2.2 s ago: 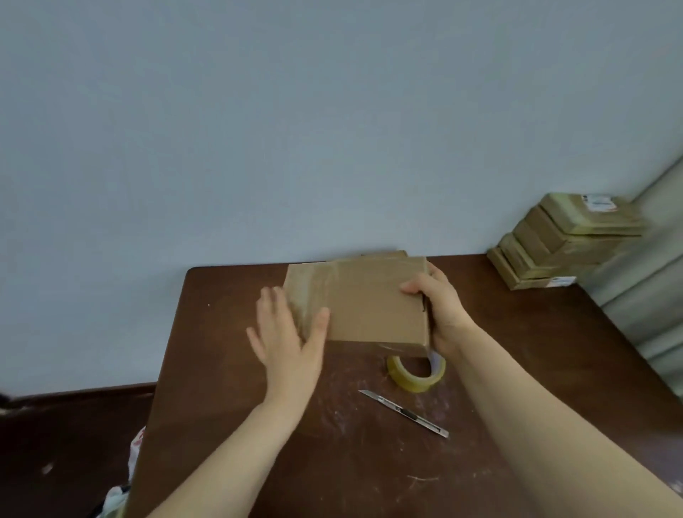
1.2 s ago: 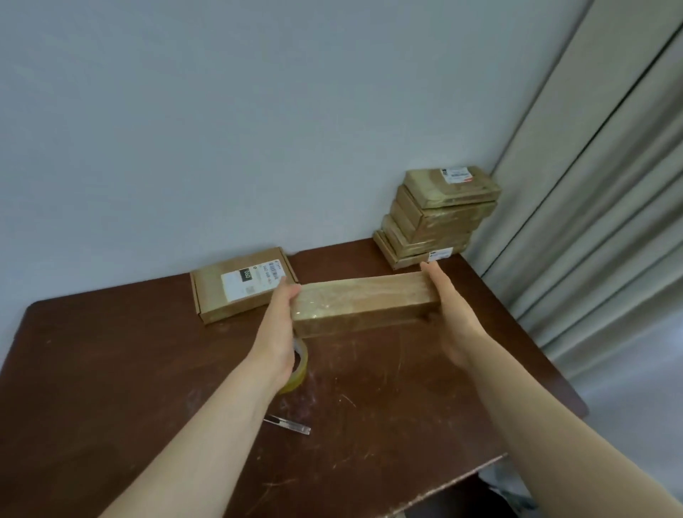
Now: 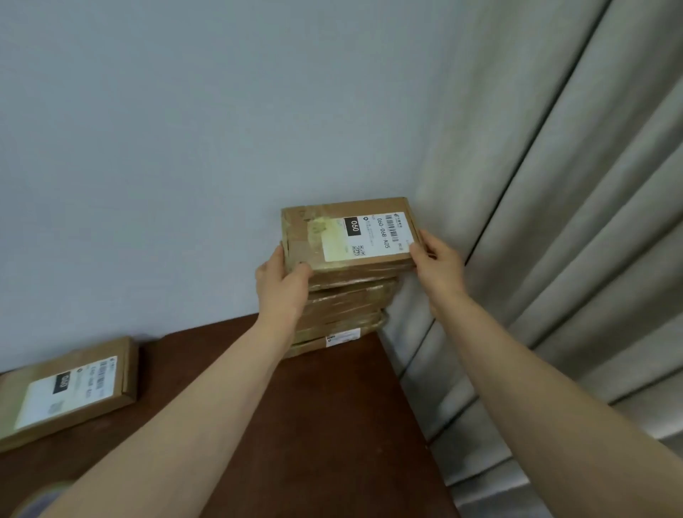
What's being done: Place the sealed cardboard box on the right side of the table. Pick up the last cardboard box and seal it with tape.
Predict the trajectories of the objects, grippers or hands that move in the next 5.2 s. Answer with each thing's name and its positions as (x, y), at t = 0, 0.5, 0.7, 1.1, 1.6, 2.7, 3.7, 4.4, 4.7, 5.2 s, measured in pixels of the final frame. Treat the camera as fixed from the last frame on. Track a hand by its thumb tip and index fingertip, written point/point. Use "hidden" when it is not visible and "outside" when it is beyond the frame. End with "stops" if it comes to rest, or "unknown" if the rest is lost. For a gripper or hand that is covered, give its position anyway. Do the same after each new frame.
taped cardboard box with shipping label: (350, 241) (363, 239) outside stops
cardboard box with shipping label: (64, 393) (64, 393) (64, 393) (64, 393) (64, 393) outside outside outside outside outside
left hand: (307, 268)/(300, 241) (291, 283)/(262, 263) (261, 311)/(240, 293) (73, 425)/(75, 396) outside outside outside outside outside outside
right hand: (410, 243)/(412, 227) (410, 240)/(418, 228) (351, 276)/(344, 252) (183, 396)/(162, 382) (104, 419)/(107, 390) outside outside outside outside outside

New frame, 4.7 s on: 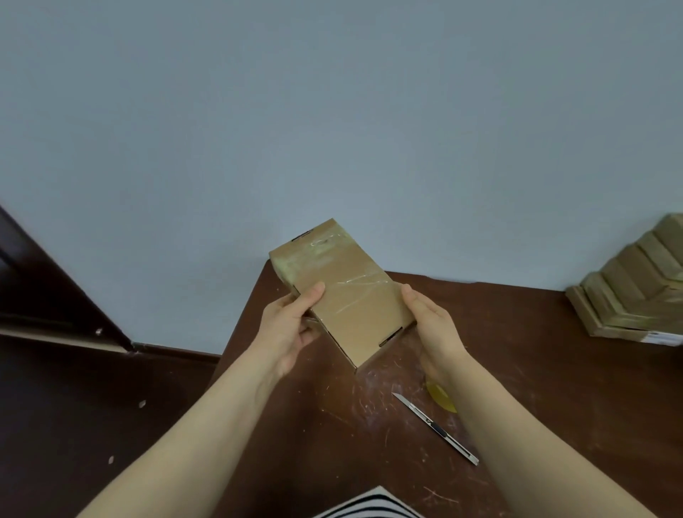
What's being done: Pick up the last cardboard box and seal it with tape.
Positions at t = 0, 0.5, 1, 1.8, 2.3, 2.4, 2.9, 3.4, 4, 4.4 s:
cardboard box with shipping label: (341, 293) (338, 302) (347, 323) (347, 355) (336, 371) (333, 370) (326, 368) stops
left hand: (325, 290)/(323, 293) (291, 269)/(314, 300) (285, 279)/(298, 296) (293, 329)/(303, 342) (280, 363)/(282, 341) (276, 362)/(277, 339) (361, 383)/(367, 342) (333, 385)/(353, 370) (310, 390)/(337, 363) (312, 380)/(332, 360)
right hand: (399, 289)/(385, 287) (368, 334)/(368, 291) (388, 335)/(385, 322) (396, 333)/(389, 346) (378, 397)/(377, 362) (370, 389)/(367, 360) (375, 347)/(377, 337) stops

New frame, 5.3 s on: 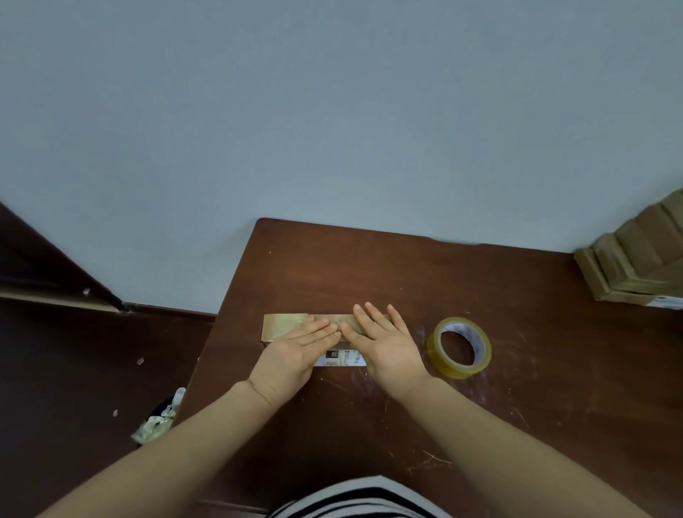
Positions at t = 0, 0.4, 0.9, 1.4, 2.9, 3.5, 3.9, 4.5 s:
roll of clear yellowish tape: (459, 347) (459, 347) (459, 347) (459, 347) (426, 259) (408, 264) (362, 263) (401, 297)
left hand: (314, 353)/(334, 332) (316, 354)/(320, 315) (322, 353)/(335, 327) (339, 343)/(334, 329) (400, 264)/(409, 229) (389, 212)/(387, 216) (329, 212)/(331, 231) (259, 239)/(259, 269)
right hand: (368, 360)/(344, 326) (352, 335)/(354, 300) (361, 340)/(340, 309) (353, 338)/(352, 307) (422, 290)/(414, 280) (402, 258)/(393, 259) (361, 254)/(376, 282) (354, 255)/(403, 269)

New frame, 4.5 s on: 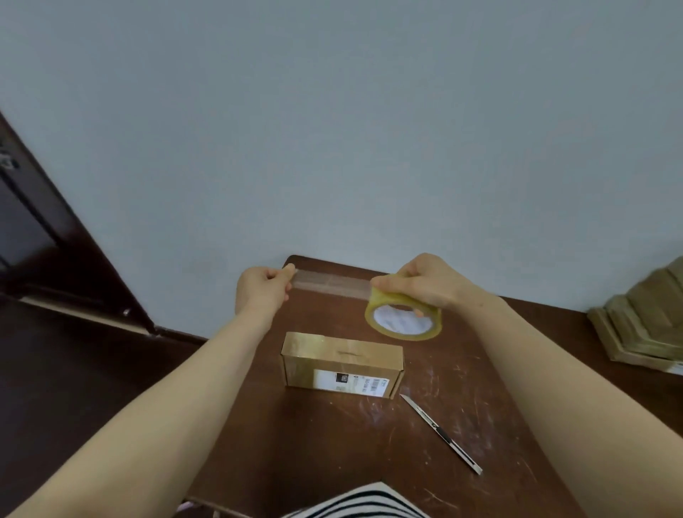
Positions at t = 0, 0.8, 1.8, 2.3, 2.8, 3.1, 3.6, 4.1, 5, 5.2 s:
roll of clear yellowish tape: (403, 312) (421, 359) (407, 364) (412, 356) (412, 356) (408, 360) (415, 353) (415, 347) (451, 378) (441, 386)
left hand: (293, 263)/(290, 287) (271, 322)/(274, 342) (276, 335)/(284, 332) (282, 341)/(300, 337) (346, 333)/(339, 309) (348, 341)/(340, 314) (330, 337)/(306, 313) (365, 343)/(358, 313) (365, 346)/(360, 317) (364, 349)/(357, 336)
right hand: (368, 278)/(409, 293) (372, 334)/(404, 335) (387, 333)/(391, 343) (387, 334)/(387, 343) (383, 334)/(387, 341) (387, 334)/(391, 342) (385, 334)/(389, 343) (378, 331)/(382, 338) (410, 348)/(443, 367) (404, 354)/(435, 373)

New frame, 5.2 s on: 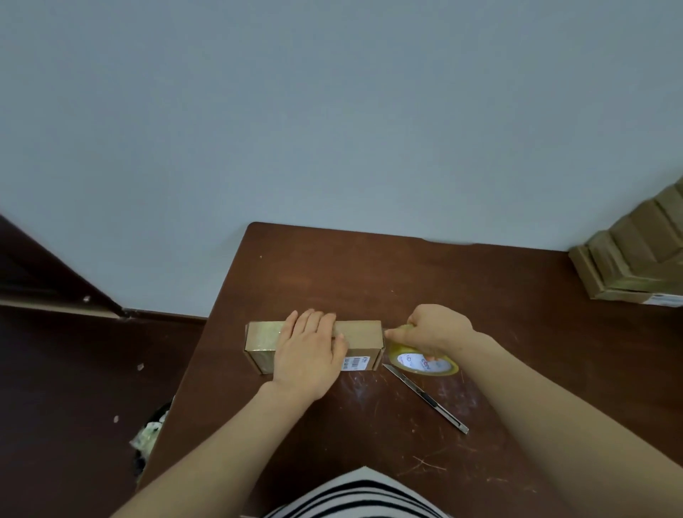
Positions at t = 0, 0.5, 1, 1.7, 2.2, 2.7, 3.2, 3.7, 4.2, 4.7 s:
cardboard box with shipping label: (315, 346) (315, 341) (312, 345) (302, 346) (306, 336) (305, 341) (307, 328) (316, 329) (322, 337) (324, 336)
roll of clear yellowish tape: (425, 358) (421, 358) (410, 361) (403, 357) (403, 358) (398, 361) (412, 346) (309, 270) (299, 282) (431, 312)
left hand: (338, 328)/(330, 311) (346, 304)/(331, 322) (292, 297)/(297, 313) (370, 308)/(356, 315) (333, 302)/(320, 308) (279, 302)/(277, 323) (358, 336)/(371, 301) (272, 287)/(297, 276) (274, 293)/(290, 294) (275, 283)/(299, 283)
right hand: (383, 326)/(417, 343) (385, 325)/(414, 346) (380, 327)/(409, 348) (377, 325)/(399, 350) (376, 326)/(402, 350) (370, 327)/(398, 351) (371, 310)/(409, 333) (293, 220)/(316, 253) (266, 229)/(302, 262) (372, 277)/(417, 292)

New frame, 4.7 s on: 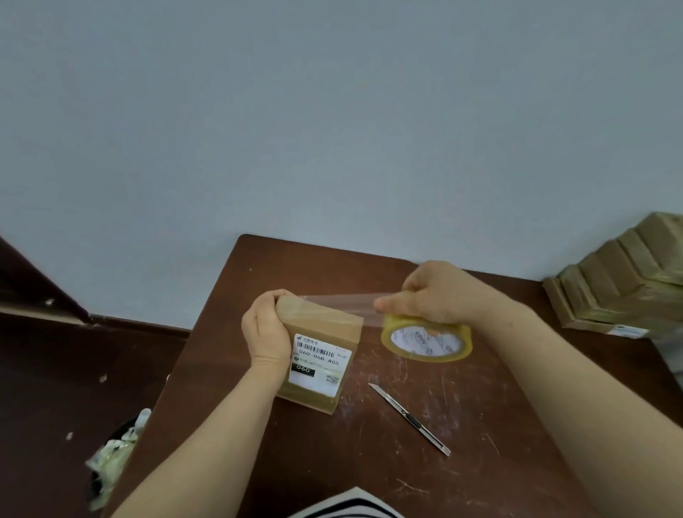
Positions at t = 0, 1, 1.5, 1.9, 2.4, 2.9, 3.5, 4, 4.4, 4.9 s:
cardboard box with shipping label: (318, 355) (301, 353) (320, 365) (344, 360) (321, 373) (327, 368) (329, 375) (319, 370) stops
roll of clear yellowish tape: (426, 335) (383, 388) (382, 385) (383, 321) (293, 337) (441, 381) (427, 409) (423, 410) (418, 409) (434, 394)
left hand: (272, 299)/(297, 300) (372, 320)/(350, 320) (344, 313)/(330, 302) (333, 286)/(338, 297) (261, 339)/(271, 336) (268, 325)/(283, 334) (306, 321)/(304, 303) (396, 370)/(386, 366) (336, 335)/(329, 335) (365, 384)/(375, 343)
right hand: (372, 299)/(412, 316) (354, 344)/(375, 367) (353, 343)/(373, 365) (384, 277)/(378, 299) (281, 311)/(292, 329) (396, 348)/(435, 367) (393, 374)/(427, 395) (391, 373)/(426, 395) (391, 370)/(416, 397) (391, 357)/(431, 375)

